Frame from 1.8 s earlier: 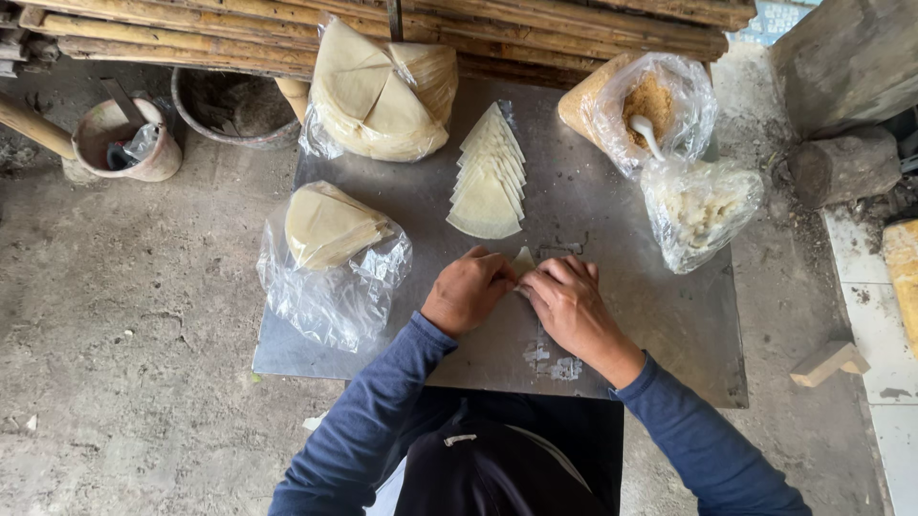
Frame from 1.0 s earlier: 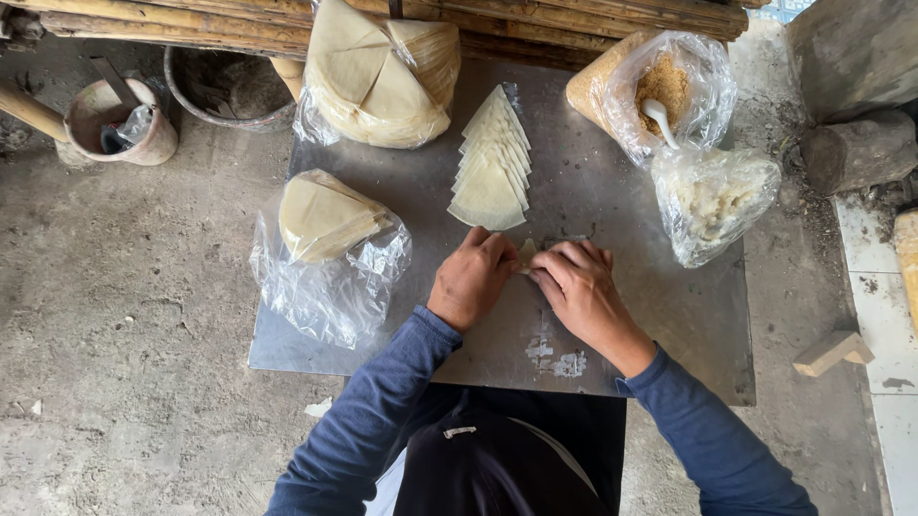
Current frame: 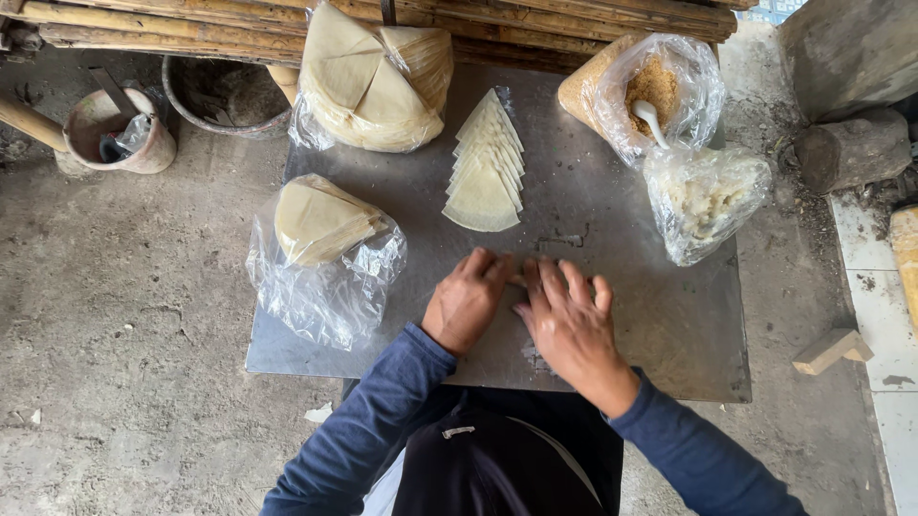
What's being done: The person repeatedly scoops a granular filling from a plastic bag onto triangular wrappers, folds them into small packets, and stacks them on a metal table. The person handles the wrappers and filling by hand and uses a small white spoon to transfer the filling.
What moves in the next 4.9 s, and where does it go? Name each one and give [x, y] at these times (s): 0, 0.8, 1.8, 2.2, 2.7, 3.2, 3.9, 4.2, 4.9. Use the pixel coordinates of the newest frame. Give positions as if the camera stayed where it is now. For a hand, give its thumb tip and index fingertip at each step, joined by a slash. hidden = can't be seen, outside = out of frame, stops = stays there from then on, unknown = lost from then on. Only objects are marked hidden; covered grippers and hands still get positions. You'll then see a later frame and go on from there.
triangular pastry wrapper: [516, 278] [547, 287] hidden hidden hidden hidden hidden hidden hidden
triangular pastry wrapper: [480, 201] [480, 201] [480, 201] [479, 194] [521, 155] [516, 244] [517, 274] stops
left hand: [494, 284]/[509, 261] [522, 284]/[517, 256] [451, 219]/[440, 214] [453, 208]/[445, 205] [460, 221]/[450, 207] [484, 252]/[481, 248] [498, 293]/[486, 269] [492, 289]/[486, 272] [489, 286]/[482, 273]
right hand: [520, 308]/[530, 271] [550, 299]/[554, 282] [527, 447]/[512, 427] [475, 245]/[481, 203] [531, 140]/[529, 140] [520, 276]/[512, 261] [650, 173]/[660, 140] [665, 139]/[667, 124] [694, 129]/[683, 125]

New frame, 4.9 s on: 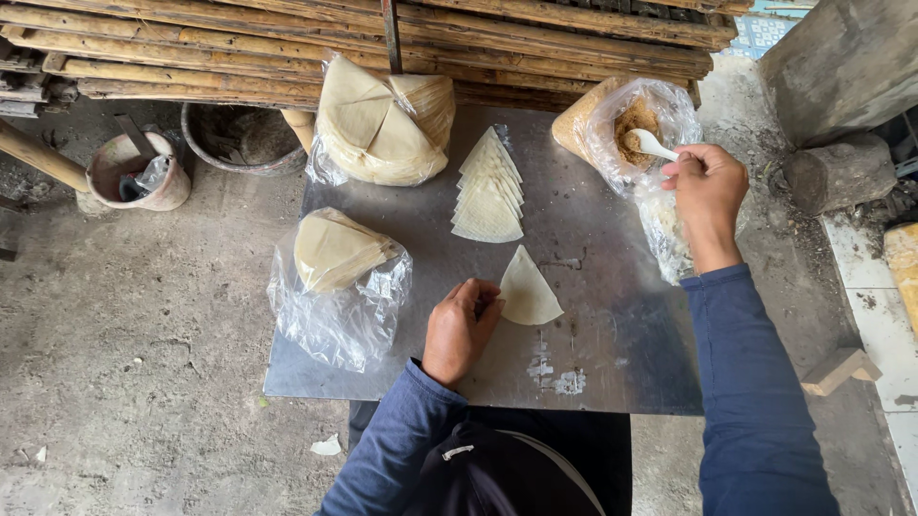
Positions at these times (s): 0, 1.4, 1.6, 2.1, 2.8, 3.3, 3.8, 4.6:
small white plastic spoon: [656, 148] [550, 291] [540, 292] [534, 297] [645, 146] [628, 150] stops
right hand: [686, 154]/[674, 150] [589, 303]/[577, 293] [586, 308]/[572, 294] [577, 318]/[560, 305] [672, 166]/[673, 151] [582, 311]/[582, 282] [552, 313]/[549, 300] [563, 318]/[552, 308]

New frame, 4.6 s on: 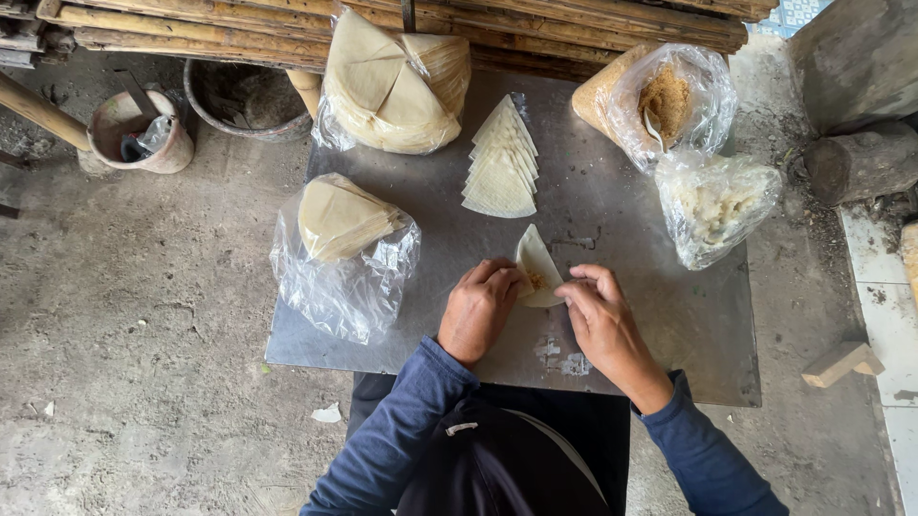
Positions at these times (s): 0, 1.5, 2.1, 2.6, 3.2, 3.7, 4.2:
triangular pastry wrapper: [536, 271] [530, 255] [528, 258] [528, 257] [530, 253] stops
left hand: [517, 287]/[518, 273] [517, 286]/[516, 272] [517, 297]/[519, 282] [514, 302]/[518, 280] [519, 276]/[522, 263] [525, 261]/[519, 249] [525, 259]/[523, 253]
right hand: [570, 302]/[560, 292] [536, 295]/[535, 281] [538, 312]/[529, 287] [540, 293]/[535, 275] [546, 274]/[541, 266] [548, 270]/[550, 261] [542, 277]/[538, 263]

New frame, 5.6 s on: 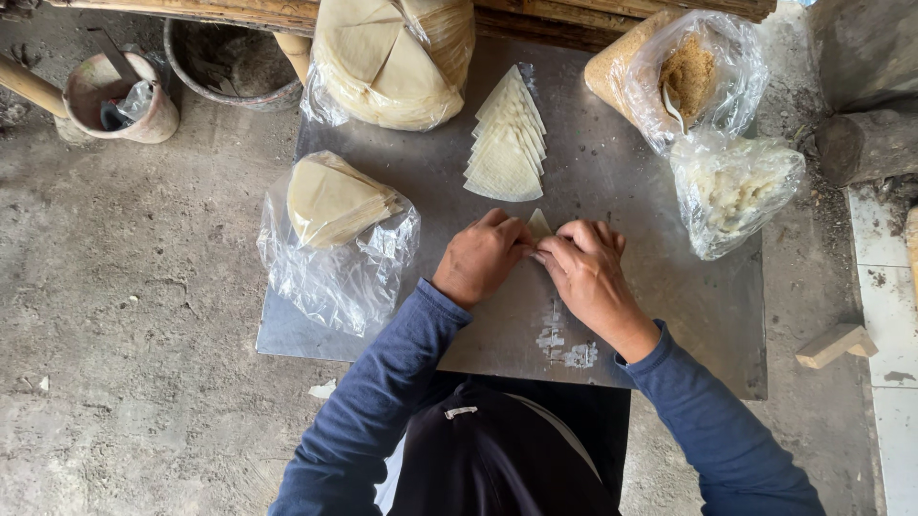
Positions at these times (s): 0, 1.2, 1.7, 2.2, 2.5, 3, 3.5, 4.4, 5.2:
triangular pastry wrapper: [536, 235] [538, 230] [536, 226] [538, 259] [533, 244] [529, 239] [538, 355] hidden hidden
triangular pastry wrapper: [502, 169] [502, 169] [502, 169] [502, 169] [502, 169] [502, 169] [502, 169] [502, 169] [521, 168]
left hand: [529, 248]/[524, 239] [531, 238]/[525, 229] [529, 233]/[526, 220] [525, 261]/[524, 249] [513, 243]/[519, 218] [511, 238]/[514, 219] [483, 218]/[480, 204] [474, 198]/[464, 196] [486, 200]/[479, 187]
right hand: [538, 258]/[542, 249] [546, 245]/[546, 233] [548, 237]/[549, 221] [542, 279]/[542, 257] [534, 264]/[547, 221] [539, 249]/[539, 235] [559, 365]/[547, 353] [544, 432]/[533, 429] [529, 163]/[529, 161]

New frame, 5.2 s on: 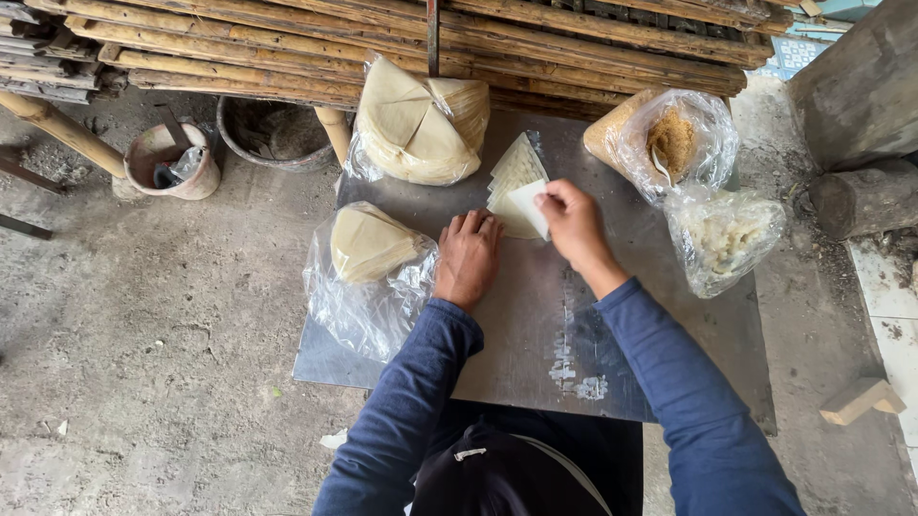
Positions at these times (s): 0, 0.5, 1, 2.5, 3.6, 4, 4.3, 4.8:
small white plastic spoon: [661, 165] [661, 165] [661, 165] [682, 155] [696, 161] [574, 288] [562, 299] [558, 304]
triangular pastry wrapper: [531, 206] [593, 189] [539, 280] [538, 301] stops
left hand: [500, 229]/[494, 219] [508, 236]/[508, 225] [519, 287]/[514, 282] [518, 305]/[507, 285] [514, 302]/[504, 286] [511, 303]/[503, 286] stops
right hand: [537, 200]/[538, 199] [596, 198]/[594, 193] [529, 317]/[535, 297] [692, 166]/[705, 157] [730, 183]/[728, 179] [613, 296]/[606, 294] [599, 316]/[596, 306] [593, 326]/[587, 319]

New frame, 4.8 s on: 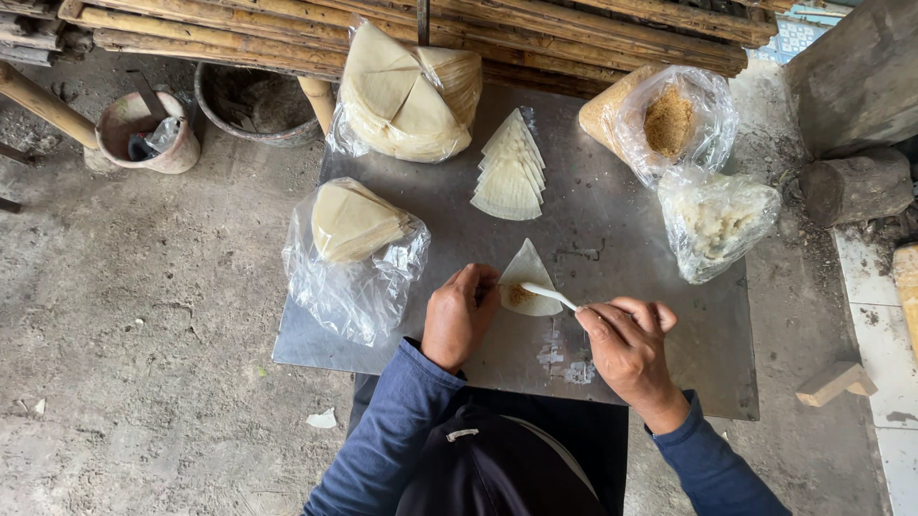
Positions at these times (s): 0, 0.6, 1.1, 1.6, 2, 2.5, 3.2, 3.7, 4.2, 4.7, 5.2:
small white plastic spoon: [548, 294] [539, 311] [564, 283] [671, 143] stops
triangular pastry wrapper: [528, 284] [528, 283] [529, 284] [532, 284] [532, 280] [531, 278] [526, 266] [527, 266] [527, 263] [531, 260] [530, 254]
left hand: [495, 290]/[491, 275] [497, 287]/[492, 274] [497, 286]/[494, 275] [499, 284]/[498, 272] [504, 292]/[506, 279] [512, 295]/[517, 271] [509, 299]/[519, 283] [511, 304]/[516, 288] [522, 304]/[522, 279] [524, 272]/[517, 263] [522, 279]/[523, 264]
right hand: [584, 316]/[578, 310] [573, 332]/[569, 325] [603, 306]/[604, 306] [684, 170]/[686, 136] [566, 314]/[561, 299] [557, 303]/[553, 291] [536, 308]/[535, 295] [536, 303]/[533, 289] [540, 299]/[533, 284] [541, 277]/[538, 265] [535, 284]/[536, 278]

